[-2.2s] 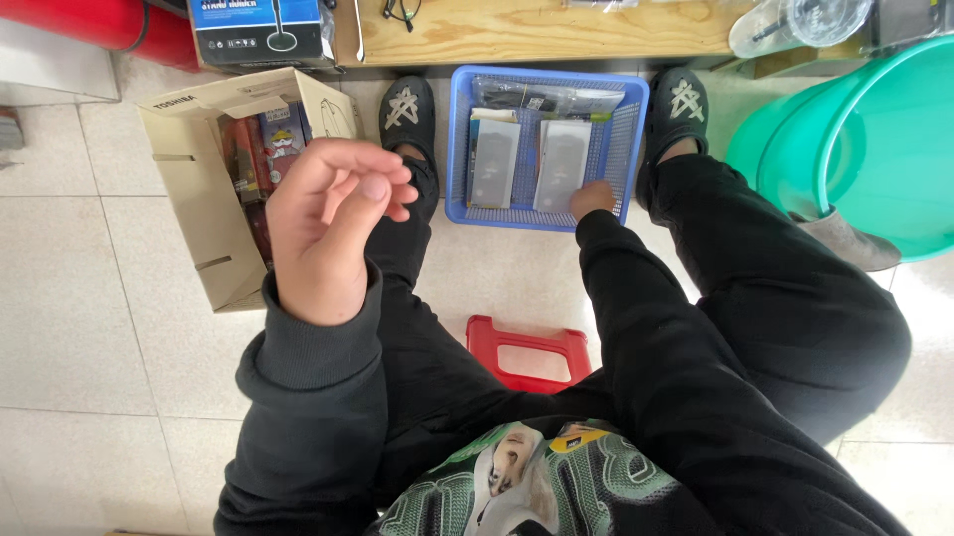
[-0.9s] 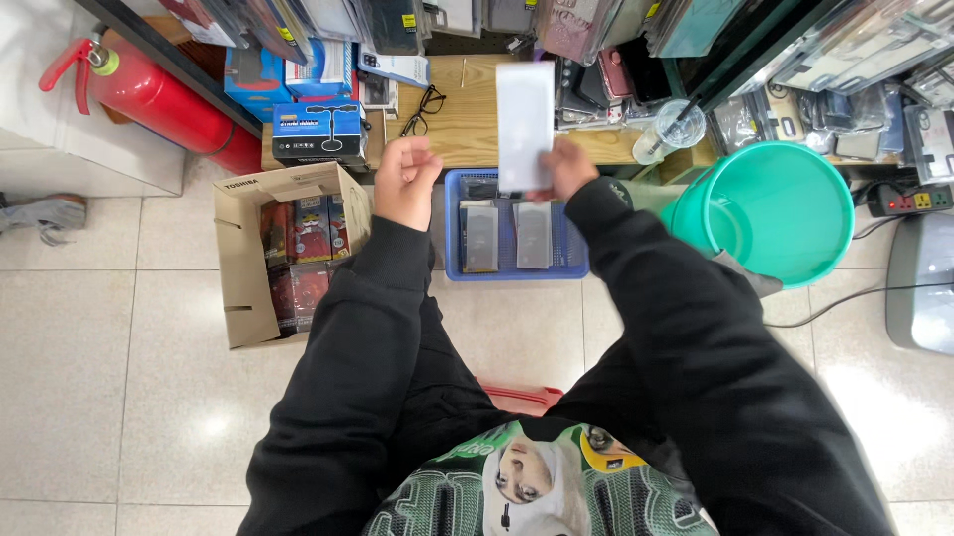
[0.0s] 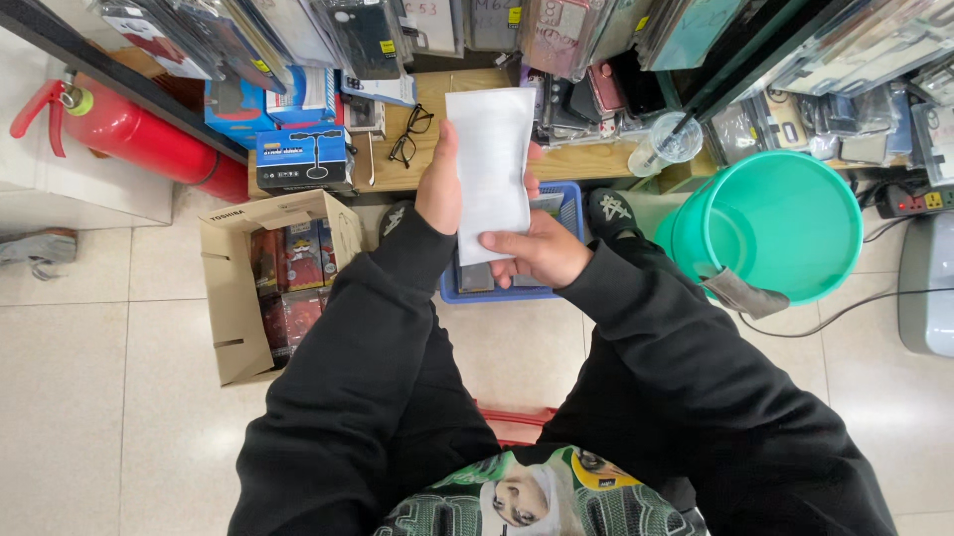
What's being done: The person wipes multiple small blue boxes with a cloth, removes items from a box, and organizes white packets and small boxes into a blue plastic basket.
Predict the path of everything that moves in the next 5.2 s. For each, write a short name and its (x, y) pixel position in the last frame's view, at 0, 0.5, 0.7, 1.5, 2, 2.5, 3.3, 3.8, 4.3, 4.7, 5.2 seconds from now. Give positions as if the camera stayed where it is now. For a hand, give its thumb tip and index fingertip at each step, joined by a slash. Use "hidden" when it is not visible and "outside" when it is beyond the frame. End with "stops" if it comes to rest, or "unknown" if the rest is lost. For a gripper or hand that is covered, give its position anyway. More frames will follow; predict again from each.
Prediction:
white translucent sleeve: (492, 176) (510, 193) (494, 197) (492, 215) (510, 233) (531, 260) (526, 276) (500, 243) (470, 218) (464, 216) (509, 250)
black printed tempered glass screen protector: hidden hidden hidden (494, 204) (516, 221) (563, 191) (548, 212) (506, 231) (471, 203) (467, 204) (511, 242)
left hand: (443, 112)/(532, 135) (475, 145)/(548, 172) (449, 158)/(537, 175) (499, 208)/(523, 200) (521, 227)/(541, 220) (538, 250)/(568, 252) (508, 204)/(579, 230) (463, 185)/(548, 208) (421, 165)/(497, 173) (417, 165)/(494, 169) (483, 198)/(542, 213)
right hand: (482, 239)/(485, 247) (509, 253)/(503, 250) (493, 276)/(496, 277) (522, 241)/(519, 210) (554, 159)/(557, 175) (634, 115)/(586, 95) (614, 122)/(543, 130) (555, 207)/(530, 136) (488, 313)/(448, 254) (488, 319)/(448, 264) (552, 234)/(521, 171)

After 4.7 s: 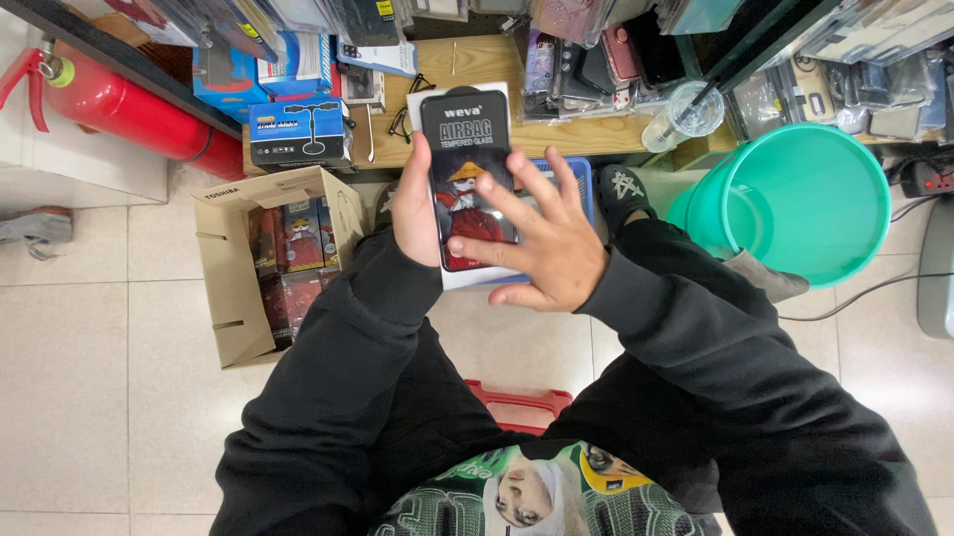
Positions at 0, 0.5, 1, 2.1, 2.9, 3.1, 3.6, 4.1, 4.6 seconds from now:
white translucent sleeve: (470, 194) (517, 232) (481, 208) (501, 227) (448, 192) (434, 183) (412, 168) (426, 175) (427, 174)
black printed tempered glass screen protector: (473, 180) (520, 223) (487, 191) (510, 213) (451, 175) (429, 164) (401, 150) (421, 155) (415, 154)
left hand: (417, 137)/(502, 141) (490, 173)/(554, 190) (428, 146)/(523, 154) (467, 171)/(539, 176) (396, 137)/(463, 130) (373, 124)/(443, 121) (337, 126)/(412, 98) (354, 122)/(430, 105) (349, 120)/(425, 111)
right hand: (495, 306)/(451, 246) (567, 214)/(533, 142) (491, 322)/(445, 263) (566, 204)/(552, 118) (506, 242)/(487, 157) (492, 259)/(471, 178) (495, 291)/(464, 220) (501, 285)/(466, 227) (510, 276)/(483, 206)

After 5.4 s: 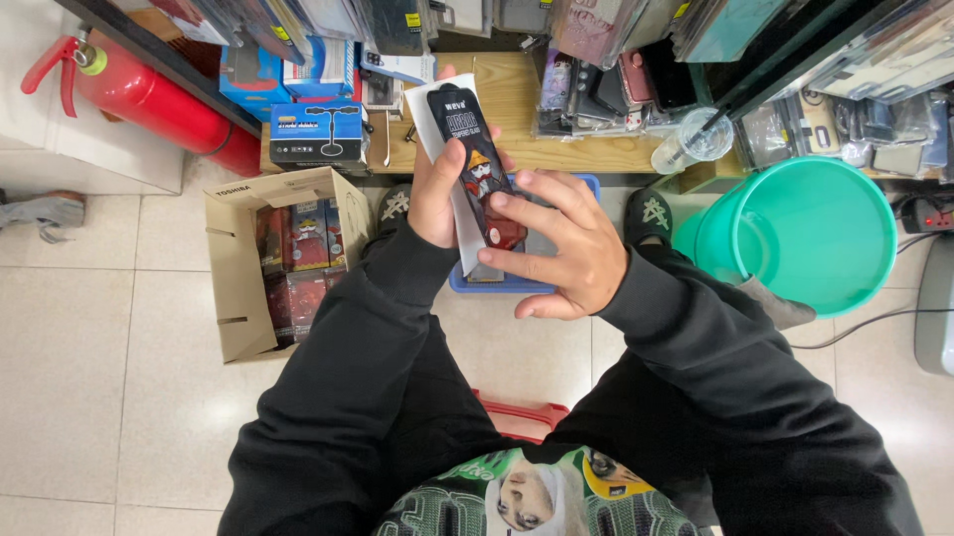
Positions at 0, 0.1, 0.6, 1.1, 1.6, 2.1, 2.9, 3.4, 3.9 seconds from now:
white translucent sleeve: (455, 179) (456, 186) (470, 192) (511, 230) (514, 220) (522, 208) (509, 205) (509, 210) (516, 173)
black printed tempered glass screen protector: (479, 168) (481, 175) (493, 184) (539, 231) (535, 216) (549, 207) (648, 170) stops
left hand: (454, 141)/(459, 99) (460, 151)/(456, 84) (477, 149)/(482, 94) (543, 228)/(551, 135) (570, 248)/(545, 132) (571, 227)/(537, 121) (506, 170)/(474, 202) (512, 180)/(490, 204) (515, 181)/(481, 202)
right hand: (519, 321)/(480, 262) (526, 327)/(480, 268) (534, 333)/(491, 278) (563, 270)/(525, 207) (569, 226)/(550, 152) (562, 200)/(554, 167) (728, 131)/(639, 98) (716, 124)/(615, 112) (699, 152)/(678, 67)

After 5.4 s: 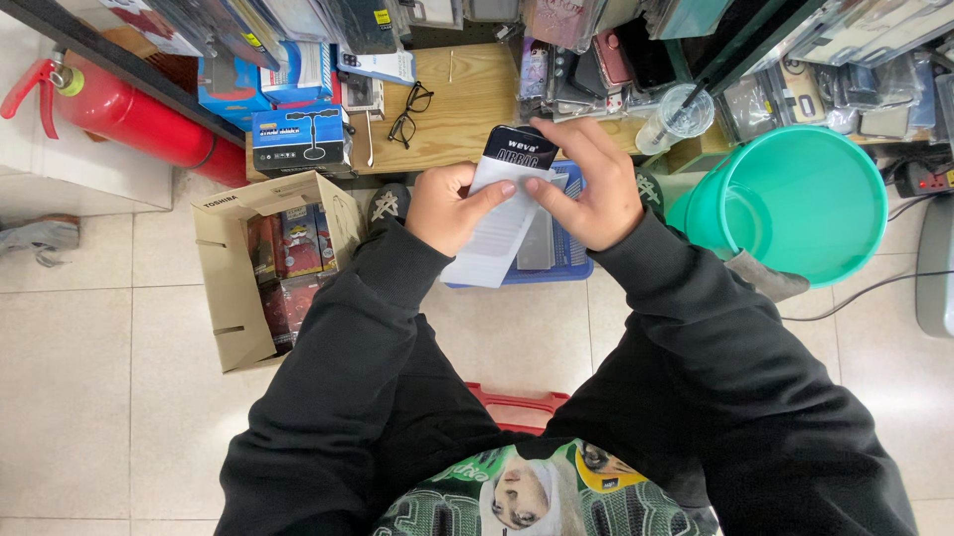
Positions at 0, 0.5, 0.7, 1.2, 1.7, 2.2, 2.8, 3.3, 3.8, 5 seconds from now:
white translucent sleeve: (499, 223) (500, 232) (498, 233) (492, 237) (471, 201) (495, 194) (522, 220) (500, 192) (511, 182) (532, 223)
black printed tempered glass screen protector: (508, 195) (507, 200) (502, 220) hidden hidden hidden hidden hidden hidden hidden
left hand: (509, 182)/(483, 209) (515, 185)/(495, 207) (517, 188)/(495, 207) (512, 189)/(498, 207) (439, 133)/(437, 178) (468, 150)/(475, 170) (524, 177)/(501, 206) (481, 134)/(469, 170) (408, 146)/(419, 121) (405, 131)/(421, 153)
right hand: (525, 180)/(534, 120) (522, 188)/(531, 126) (526, 191)/(529, 154) (516, 205)/(512, 180) (465, 280)/(463, 289) (463, 243)/(461, 241) (542, 158)/(543, 191) (520, 167)/(530, 187) (521, 202)/(530, 217) (506, 241)/(520, 225)

